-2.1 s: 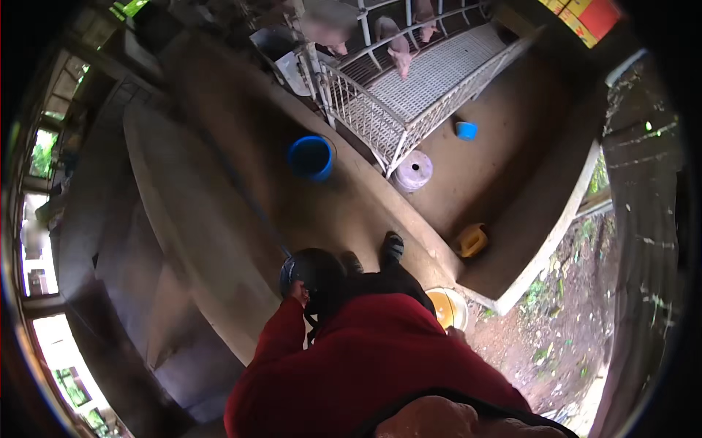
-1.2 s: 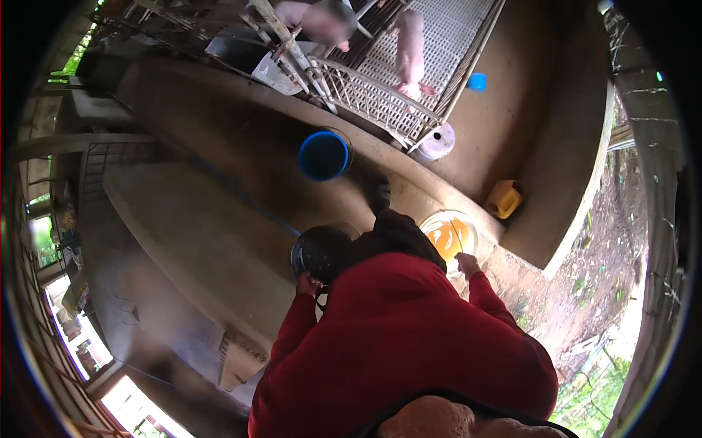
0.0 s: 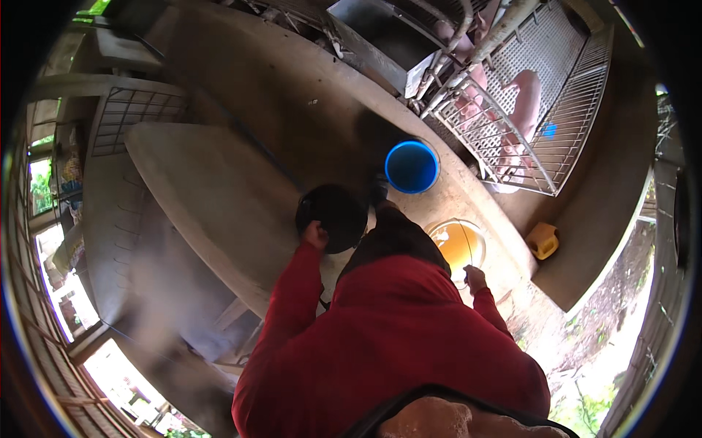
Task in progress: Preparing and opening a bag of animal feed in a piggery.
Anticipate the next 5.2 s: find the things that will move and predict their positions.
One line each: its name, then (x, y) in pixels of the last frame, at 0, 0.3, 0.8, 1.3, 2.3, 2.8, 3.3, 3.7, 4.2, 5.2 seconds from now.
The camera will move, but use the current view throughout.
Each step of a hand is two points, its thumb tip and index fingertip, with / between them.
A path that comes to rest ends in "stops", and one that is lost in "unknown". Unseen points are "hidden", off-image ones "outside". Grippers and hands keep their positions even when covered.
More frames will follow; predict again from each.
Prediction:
black bucket: (332, 217) (318, 199) (291, 167) (264, 142) (220, 107) (212, 103) (206, 98) (189, 87) (181, 62) (189, 33)
white bucket of yellow liquid: (456, 249) (444, 246) (410, 216) (364, 172) (297, 73) (281, 58) (249, 38) (229, 27) (219, 25) (212, 27)
left hand: (317, 220)/(318, 224) (299, 201)/(300, 206) (268, 164)/(270, 167) (243, 143)/(242, 138) (195, 99)/(195, 100) (187, 94)/(189, 95) (180, 90)/(179, 92) (168, 79)/(166, 80) (162, 53)/(159, 55) (173, 26)/(171, 27)
right hand: (465, 268)/(463, 272) (452, 279)/(452, 271) (412, 249)/(411, 247) (366, 201)/(362, 210) (301, 94)/(299, 98) (288, 76)/(289, 79) (256, 47)/(258, 52) (233, 37)/(231, 40) (220, 36)/(222, 37) (211, 36)/(209, 39)

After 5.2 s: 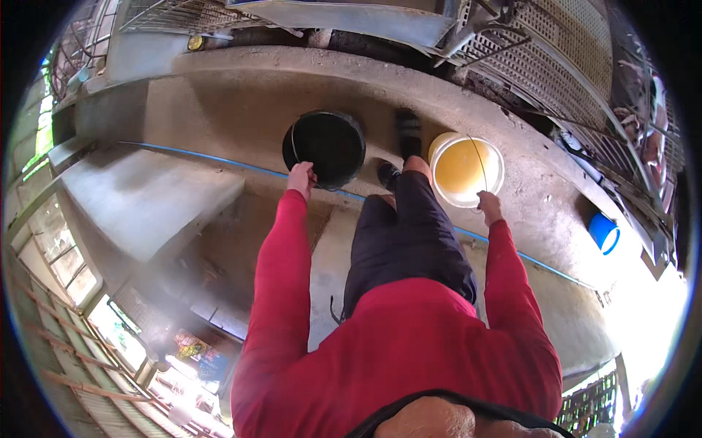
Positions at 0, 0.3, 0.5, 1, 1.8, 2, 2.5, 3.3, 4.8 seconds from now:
white bucket of yellow liquid: (466, 170) (462, 177) (457, 175) (453, 176) hidden hidden hidden hidden hidden
left hand: (310, 163)/(307, 168) (294, 165)/(294, 171) (265, 173)/(256, 174) (336, 230)/(336, 232) (334, 239)/(337, 240) (328, 248)/(329, 250) (245, 242)/(246, 247) (126, 269)/(129, 272) (124, 258)/(127, 266)
right hand: (478, 193)/(477, 198) (478, 210)/(480, 210) (482, 194)/(484, 195) (433, 140)/(429, 136) (425, 143)/(421, 132) (406, 154)/(406, 150) (438, 150)/(455, 154) (184, 147)/(186, 149) (163, 125)/(173, 116)

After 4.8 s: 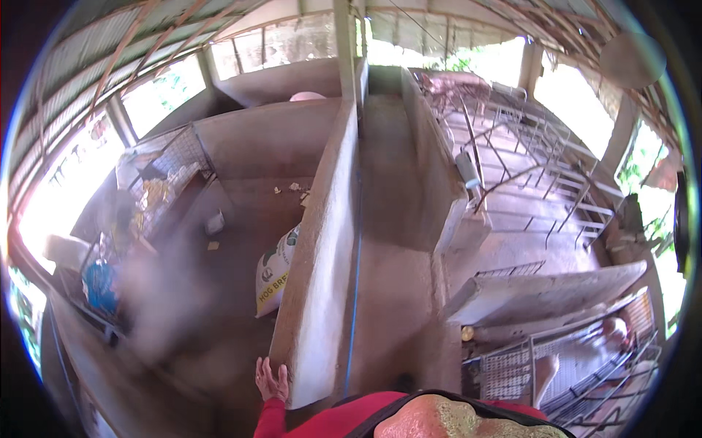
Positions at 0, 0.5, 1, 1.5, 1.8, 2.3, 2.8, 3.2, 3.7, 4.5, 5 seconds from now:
left hand: (285, 370)/(269, 360) (290, 352)/(275, 346) (353, 319)/(353, 322) (385, 172)/(382, 163) (413, 96)/(409, 97) (352, 88)/(348, 91) (351, 79)/(345, 82) (355, 82)/(352, 83) (370, 83)/(370, 87) (399, 242)/(395, 253) (471, 140)/(473, 144)
right hand: (424, 399)/(427, 399) (415, 353)/(419, 362) (431, 311)/(432, 326) (444, 309)/(443, 310) (455, 274)/(445, 267) (431, 227)/(432, 229) (415, 207)/(416, 210) (412, 186)/(406, 190) (385, 199)/(389, 199) (353, 219)/(349, 223) (388, 183)/(383, 188)

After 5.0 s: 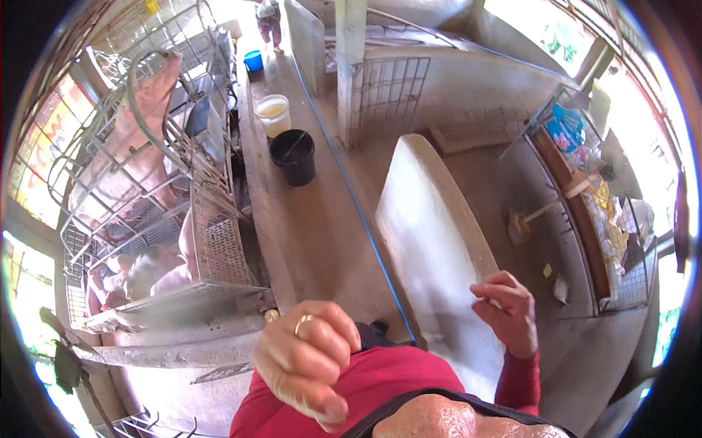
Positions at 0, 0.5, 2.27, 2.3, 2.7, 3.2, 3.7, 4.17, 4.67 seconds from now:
left hand: (351, 415)/(344, 400) (301, 389)/(297, 387) (372, 321)/(374, 313) (367, 322)/(369, 315) (348, 337)/(349, 334) (347, 318)/(343, 316) (336, 335)/(334, 335) (339, 338)/(337, 336) (332, 344)/(334, 337)
right hand: (473, 309)/(476, 292) (423, 383)/(405, 375) (501, 292)/(513, 282) (501, 292)/(513, 282) (504, 292)/(514, 285) (500, 289)/(509, 283) (500, 289)/(511, 282) (501, 290)/(512, 285) (499, 292)/(504, 287)

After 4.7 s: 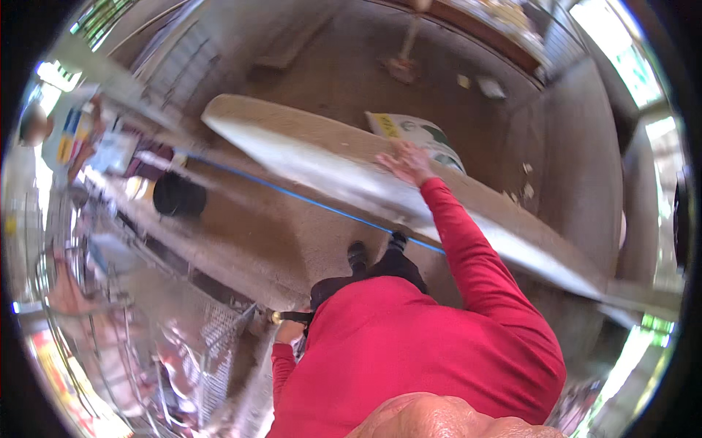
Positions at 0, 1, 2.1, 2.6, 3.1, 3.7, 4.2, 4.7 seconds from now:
left hand: (302, 313)/(301, 305) (354, 329)/(343, 311) (347, 276)/(340, 268) (332, 277)/(325, 269) (325, 275)/(320, 269) (325, 271)/(318, 265) (328, 277)/(321, 272) (324, 280)/(316, 276)
right hand: (394, 156)/(402, 144) (384, 145)/(377, 144) (403, 155)/(411, 139) unknown

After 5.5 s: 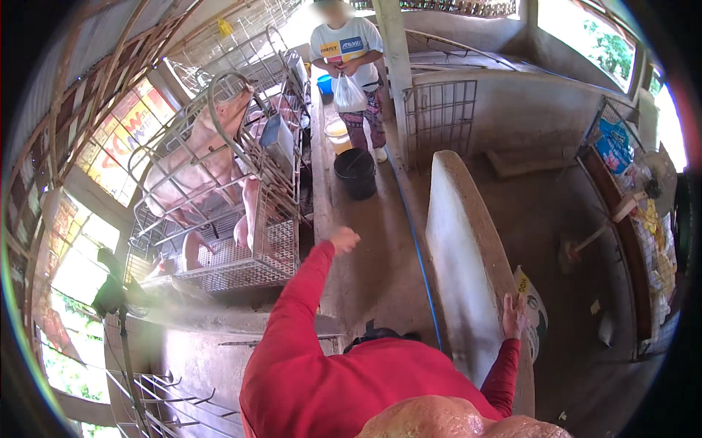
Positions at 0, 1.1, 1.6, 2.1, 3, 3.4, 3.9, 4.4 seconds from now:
left hand: (354, 240)/(348, 246) (361, 325)/(363, 325) (356, 329)/(362, 326) (358, 330)/(357, 329) (358, 333)/(356, 335) (352, 341)/(353, 340) (353, 339)/(351, 344) (334, 336)/(337, 333)

